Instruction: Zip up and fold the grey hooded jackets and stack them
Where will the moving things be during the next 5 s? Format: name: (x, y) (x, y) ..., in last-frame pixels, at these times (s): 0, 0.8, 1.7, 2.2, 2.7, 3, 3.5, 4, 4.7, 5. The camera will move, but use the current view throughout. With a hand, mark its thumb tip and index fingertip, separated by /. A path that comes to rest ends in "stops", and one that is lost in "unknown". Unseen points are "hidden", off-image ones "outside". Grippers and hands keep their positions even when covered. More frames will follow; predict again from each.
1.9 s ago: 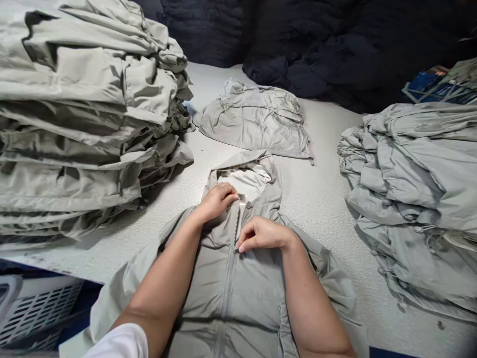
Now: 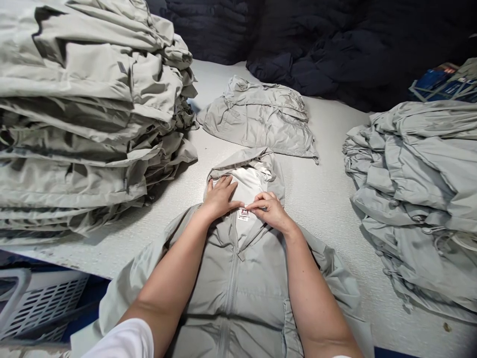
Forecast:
grey hooded jacket: (233, 284) (234, 285) (234, 285) (234, 283) (232, 289) (231, 292) (232, 290) (232, 289) (233, 283) (236, 273)
left hand: (240, 202)/(238, 185) (236, 202)/(234, 193) (239, 202)/(238, 202) (240, 200)/(238, 200) (244, 203)/(238, 200) (244, 204)/(238, 200) (244, 203)/(239, 201) (244, 203)/(239, 201) (242, 194)/(240, 199) (245, 184)/(242, 186)
right hand: (250, 209)/(244, 207) (244, 214)/(247, 211) (260, 216)/(262, 212) (248, 202)/(249, 203) (237, 246)/(246, 242) (237, 254)/(244, 248) (242, 255)/(245, 252) (244, 250)/(245, 252) (251, 197)/(252, 199) (252, 188)/(252, 189)

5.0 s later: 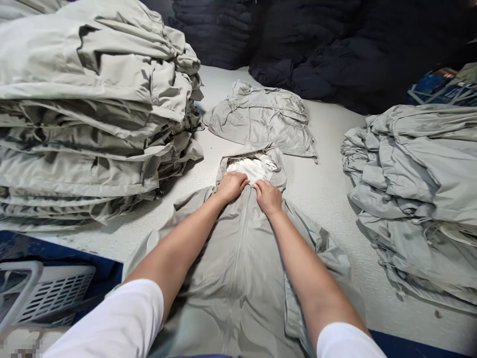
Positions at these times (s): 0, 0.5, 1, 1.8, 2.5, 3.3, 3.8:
grey hooded jacket: (240, 264) (239, 259) (243, 249) (252, 229) (248, 238) (244, 249) (244, 247)
left hand: (248, 181)/(245, 184) (226, 221)/(228, 201) (238, 237)/(240, 212) (219, 295)/(226, 269) (198, 252)/(202, 224) (208, 230)/(210, 216) (237, 243)/(239, 223)
right hand: (255, 185)/(255, 186) (255, 212)/(257, 195) (256, 223)/(258, 204) unknown

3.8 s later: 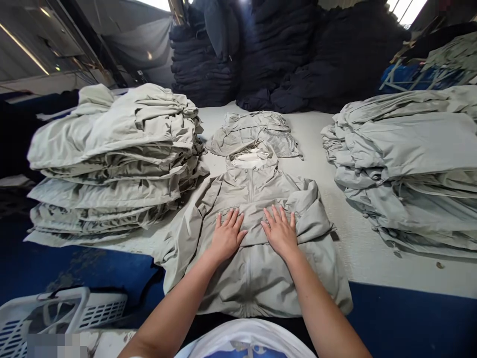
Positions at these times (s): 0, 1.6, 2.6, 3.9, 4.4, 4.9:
grey hooded jacket: (252, 234) (256, 234) (262, 233) (253, 238) stops
right hand: (262, 220)/(263, 208) (241, 251)/(236, 234) (286, 356)/(251, 311) (289, 214)/(288, 202) (291, 204)/(294, 193) (256, 175)/(255, 167)

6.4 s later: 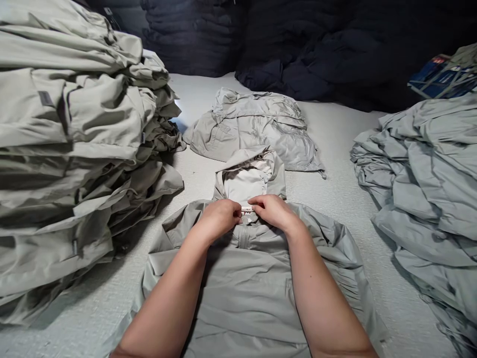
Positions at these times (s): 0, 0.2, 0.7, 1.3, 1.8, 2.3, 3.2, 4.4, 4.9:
grey hooded jacket: (247, 296) (247, 298) (246, 298) (246, 300) (246, 295) (247, 301) (236, 335) outside hidden
left hand: (238, 221)/(239, 222) (236, 224)/(238, 226) (234, 217)/(236, 219) (239, 197)/(242, 199) (245, 205)/(246, 191) (247, 202)/(248, 190) (170, 287)/(158, 259) (272, 320)/(247, 242) unknown
right hand: (255, 207)/(247, 206) (258, 203)/(247, 199) (260, 202)/(246, 201) (260, 206)/(244, 197) (256, 195)/(254, 196) (253, 202)/(253, 193) (316, 285)/(328, 262) (451, 300)/(454, 257) unknown

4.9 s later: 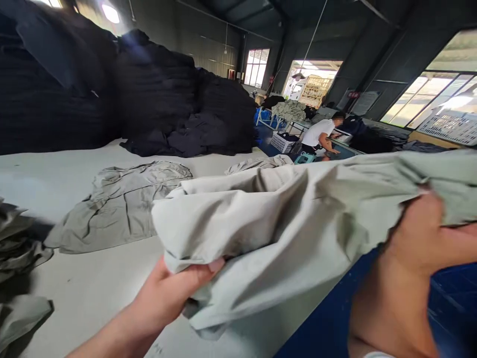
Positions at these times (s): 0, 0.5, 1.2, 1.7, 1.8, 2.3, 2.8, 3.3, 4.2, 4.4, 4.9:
grey hooded jacket: (291, 229) (289, 202) (278, 210) (275, 179) stops
grey hooded jacket: (119, 207) (119, 207) (119, 207) (119, 207) (119, 207) (119, 207) (133, 197) (86, 300) outside outside outside
left hand: (224, 258)/(219, 245) (261, 167)/(251, 164) (265, 182)/(261, 173) (213, 217)/(215, 205) (188, 226)/(189, 214) (99, 244)/(103, 232) (89, 232)/(94, 233) outside outside outside outside

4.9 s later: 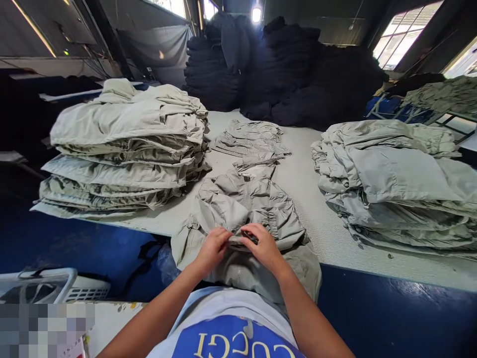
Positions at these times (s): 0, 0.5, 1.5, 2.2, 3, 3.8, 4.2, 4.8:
left hand: (228, 239)/(235, 239) (177, 231)/(172, 251) (247, 194)/(241, 184) (240, 197)/(239, 190) (242, 189)/(245, 186) (237, 187)/(246, 184) (235, 189)/(244, 192) (240, 189)/(242, 188)
right hand: (241, 235)/(240, 230) (238, 241)/(232, 231) (259, 189)/(254, 187) (253, 193)/(245, 186) (253, 191)/(251, 186) (255, 192)/(249, 190) (256, 191)/(248, 196) (257, 188)/(252, 187)

